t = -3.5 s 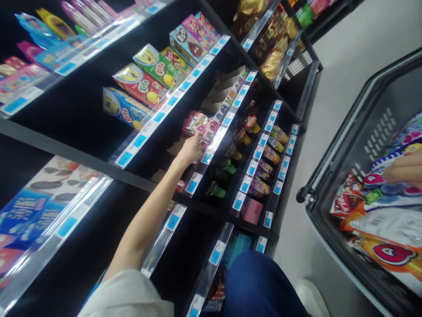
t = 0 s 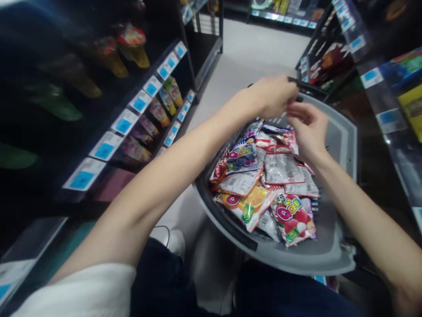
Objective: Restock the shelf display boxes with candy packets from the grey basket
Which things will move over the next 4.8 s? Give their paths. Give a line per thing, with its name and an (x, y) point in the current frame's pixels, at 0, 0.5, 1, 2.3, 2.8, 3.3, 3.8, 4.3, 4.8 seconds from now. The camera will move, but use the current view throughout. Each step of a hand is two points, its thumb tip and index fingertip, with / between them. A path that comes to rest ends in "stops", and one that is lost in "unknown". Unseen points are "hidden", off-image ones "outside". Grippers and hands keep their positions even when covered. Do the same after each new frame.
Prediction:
purple blueberry QQ candy packet: (242, 158) (242, 158) (242, 158) (260, 103) (267, 93) (282, 87) (247, 47) hidden hidden
left hand: (280, 107)/(283, 107) (256, 119)/(265, 122) (264, 109)/(264, 117) (255, 82)/(257, 88) (257, 88)/(253, 88) (278, 102)/(276, 89) (242, 63)/(230, 49) unknown
right hand: (285, 121)/(284, 108) (251, 142)/(250, 137) (257, 130)/(259, 127) unknown

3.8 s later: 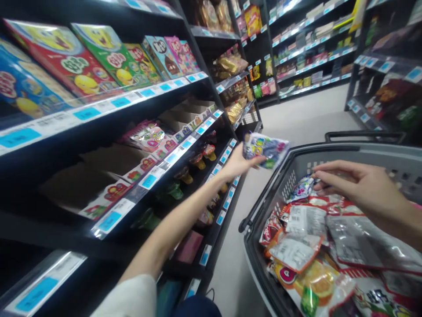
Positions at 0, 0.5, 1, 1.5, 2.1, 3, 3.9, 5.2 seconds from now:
purple blueberry QQ candy packet: (266, 150) (170, 113) hidden hidden hidden hidden hidden hidden
purple blueberry QQ candy packet: (301, 189) (301, 189) (301, 189) (301, 189) (301, 189) hidden (317, 192) (324, 177)
left hand: (266, 155)/(258, 146) (175, 117)/(166, 108) unknown
right hand: (311, 176)/(311, 173) (300, 191)/(297, 191) (304, 189)/(301, 191) (288, 175)/(293, 181) (305, 185)/(304, 184) (318, 203)/(302, 189) (311, 186)/(318, 186) (333, 163)/(335, 162)

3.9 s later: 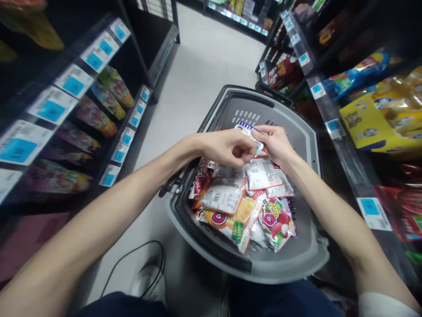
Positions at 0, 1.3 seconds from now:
purple blueberry QQ candy packet: (250, 140) (257, 127)
left hand: (242, 165)/(243, 164) (246, 153)/(250, 123)
right hand: (248, 134)/(250, 134) (272, 112)/(271, 111)

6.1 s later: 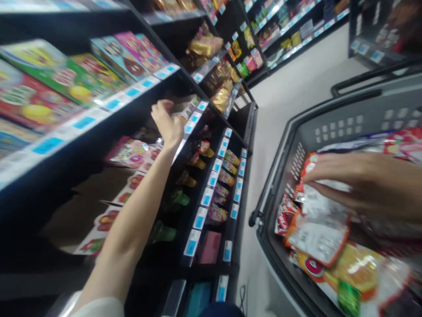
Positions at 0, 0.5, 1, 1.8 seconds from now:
purple blueberry QQ candy packet: (359, 144) (359, 144) (346, 135) (338, 127)
left hand: (176, 119)/(174, 107) (318, 156)/(330, 147) (310, 149)/(318, 137) unknown

